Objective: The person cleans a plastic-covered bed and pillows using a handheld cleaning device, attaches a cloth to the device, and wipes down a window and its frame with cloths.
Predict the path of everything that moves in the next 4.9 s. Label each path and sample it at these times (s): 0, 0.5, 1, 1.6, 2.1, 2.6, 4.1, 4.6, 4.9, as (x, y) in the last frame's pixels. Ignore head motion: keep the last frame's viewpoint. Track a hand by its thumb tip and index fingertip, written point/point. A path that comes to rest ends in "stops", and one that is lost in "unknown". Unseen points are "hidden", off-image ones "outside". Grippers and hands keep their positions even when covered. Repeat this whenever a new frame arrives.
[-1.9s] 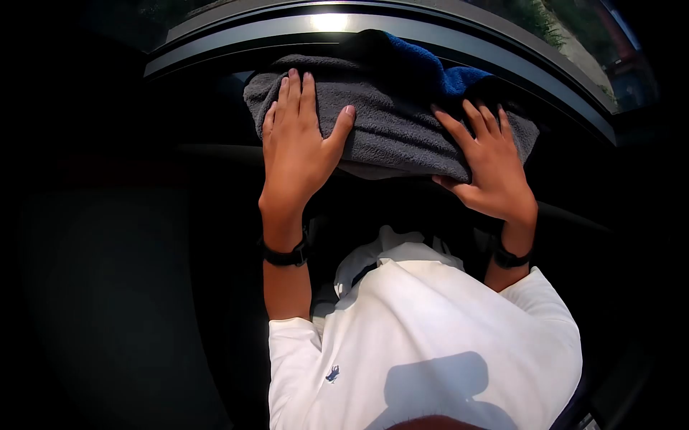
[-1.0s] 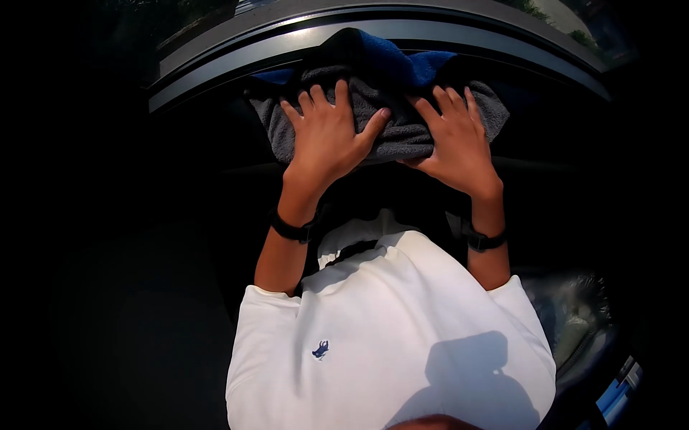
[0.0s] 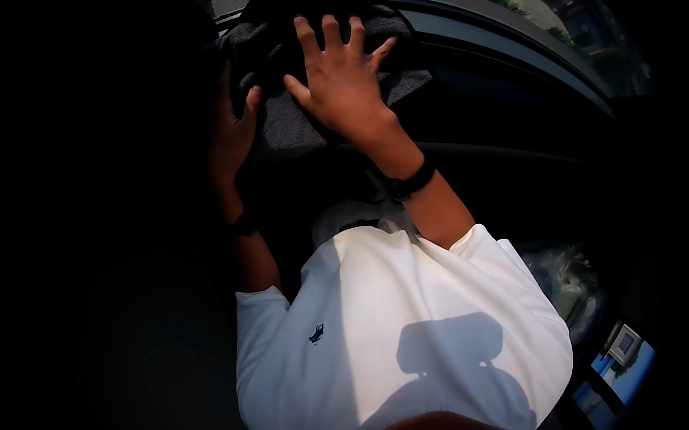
gray and blue microfiber cloth: (301, 81) outside (507, 10) (439, 23) (361, 12) (400, 9) (397, 49) (382, 67) (477, 63)

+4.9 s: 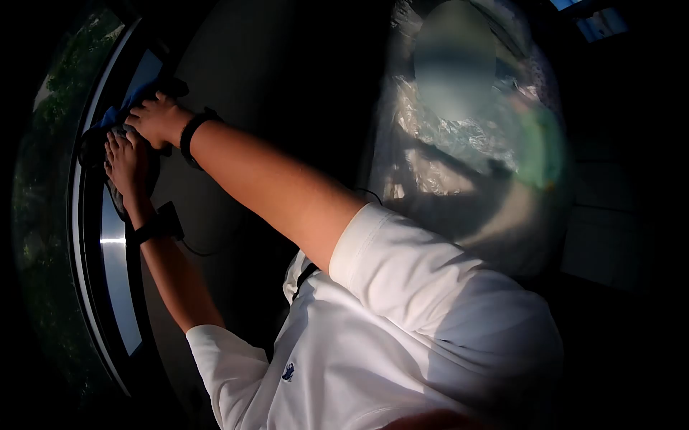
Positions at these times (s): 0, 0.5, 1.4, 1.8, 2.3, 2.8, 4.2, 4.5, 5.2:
gray and blue microfiber cloth: (129, 131) (89, 137) (107, 97) (127, 57) (130, 55) (139, 27) outside outside outside
left hand: (131, 128)/(115, 125) (108, 150)/(85, 133) (115, 99)/(97, 85) (133, 64)/(115, 51) unknown
right hand: (148, 131)/(132, 115) (108, 136)/(106, 119) (121, 78)/(118, 72) (141, 54)/(133, 44) (146, 33)/(138, 32) (147, 18)/(145, 14) outside outside outside

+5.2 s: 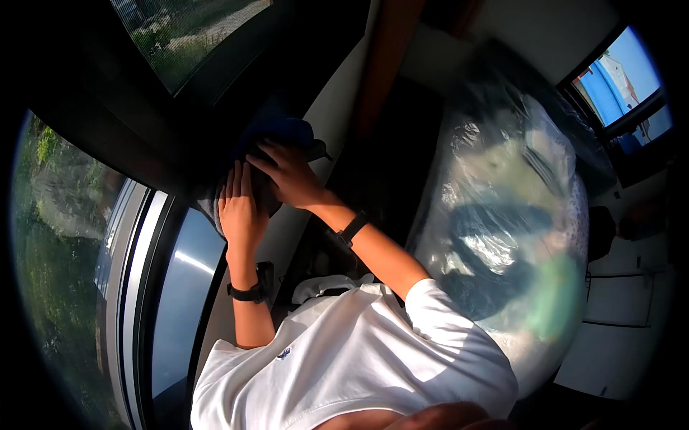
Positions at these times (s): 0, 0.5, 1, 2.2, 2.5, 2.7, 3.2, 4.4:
gray and blue microfiber cloth: (261, 172) (282, 134) (282, 125) (438, 381) (425, 363) (421, 356) (433, 352) outside
left hand: (258, 191)/(248, 162) (284, 144)/(263, 116) (286, 134)/(275, 108) (428, 383)/(436, 371) (420, 367)/(431, 355) (408, 362)/(417, 353) (419, 363)/(426, 356) unknown
right hand: (275, 173)/(256, 153) (282, 132)/(266, 113) (286, 123)/(281, 109) (436, 381)/(445, 376) (422, 367)/(428, 363) (414, 364)/(422, 358) (425, 360)/(434, 355) outside

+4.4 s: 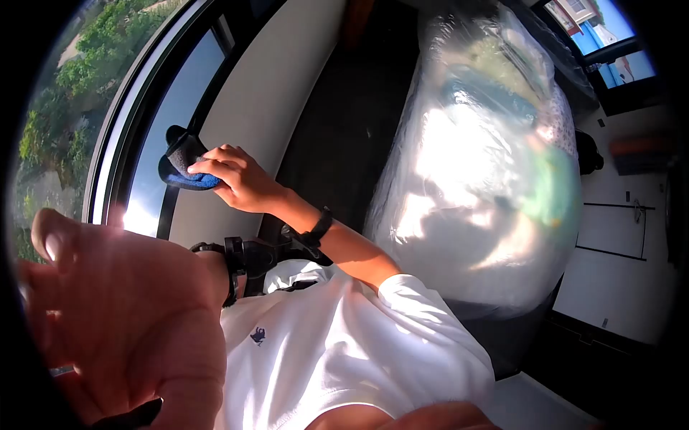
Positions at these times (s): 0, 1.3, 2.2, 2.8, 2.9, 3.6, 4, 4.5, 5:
gray and blue microfiber cloth: (188, 163) outside (108, 328) hidden hidden hidden hidden hidden outside
right hand: (203, 177)/(182, 166) outside (109, 350)/(59, 291) unknown

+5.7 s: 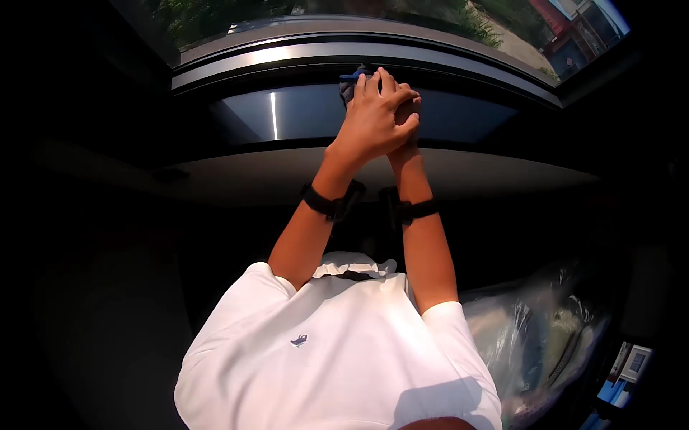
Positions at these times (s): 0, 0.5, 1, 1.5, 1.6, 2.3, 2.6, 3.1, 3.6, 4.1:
gray and blue microfiber cloth: (364, 91) (373, 101) (297, 118) (597, 197) (615, 194) (585, 140) (574, 133) (596, 143) (601, 150) (597, 151)
left hand: (426, 111)/(425, 88) (388, 114)/(389, 91) (347, 112)/(324, 96) (609, 193)/(604, 177) (619, 192)/(615, 177) (593, 152)/(590, 139) (582, 137)/(574, 124) (601, 146)/(596, 139) (604, 153)/(602, 151) (596, 153)/(593, 150)
right hand: (379, 94)/(394, 80) (363, 99)/(375, 93) (306, 122)/(314, 115) (606, 201)/(608, 187) (620, 196)/(622, 183) (581, 138)/(584, 137) (568, 133)/(569, 129) (594, 148)/(595, 143) (599, 151)/(600, 150) (600, 151)/(598, 149)

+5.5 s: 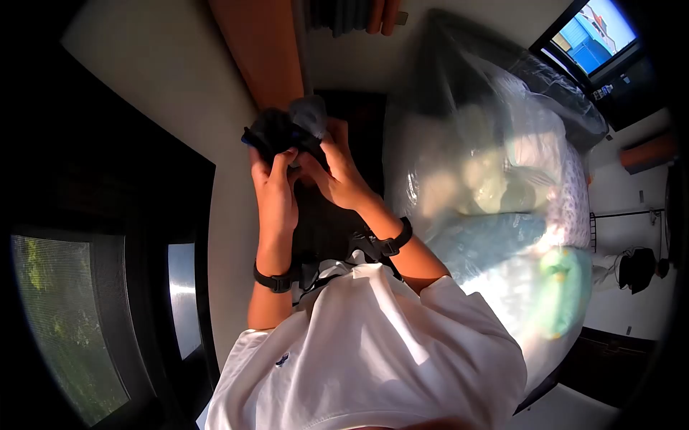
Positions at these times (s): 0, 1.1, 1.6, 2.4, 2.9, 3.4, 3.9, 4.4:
gray and blue microfiber cloth: (289, 131) outside outside (511, 8) outside outside outside outside
left hand: (286, 145)/(274, 126) outside outside outside outside outside outside outside
right hand: (305, 153)/(309, 126) outside outside (507, 5)/(511, 5) outside outside outside outside

